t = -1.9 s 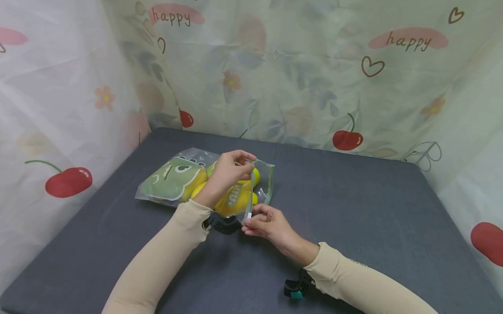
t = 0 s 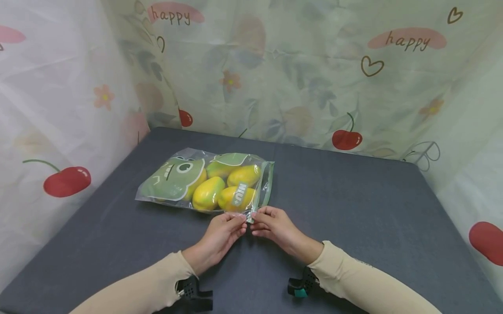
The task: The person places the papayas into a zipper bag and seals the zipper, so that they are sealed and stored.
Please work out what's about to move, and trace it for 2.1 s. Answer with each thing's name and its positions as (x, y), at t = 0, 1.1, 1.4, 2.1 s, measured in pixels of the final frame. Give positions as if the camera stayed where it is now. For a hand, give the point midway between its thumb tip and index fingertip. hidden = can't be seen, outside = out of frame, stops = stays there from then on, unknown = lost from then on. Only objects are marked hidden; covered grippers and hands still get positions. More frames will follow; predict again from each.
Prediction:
clear zipper bag with green cartoon print, filled with papayas: (208, 181) (214, 183) (220, 184) (224, 184)
left hand: (246, 214) (251, 223) (255, 227) (257, 231)
right hand: (252, 214) (268, 182) (278, 171) (285, 164)

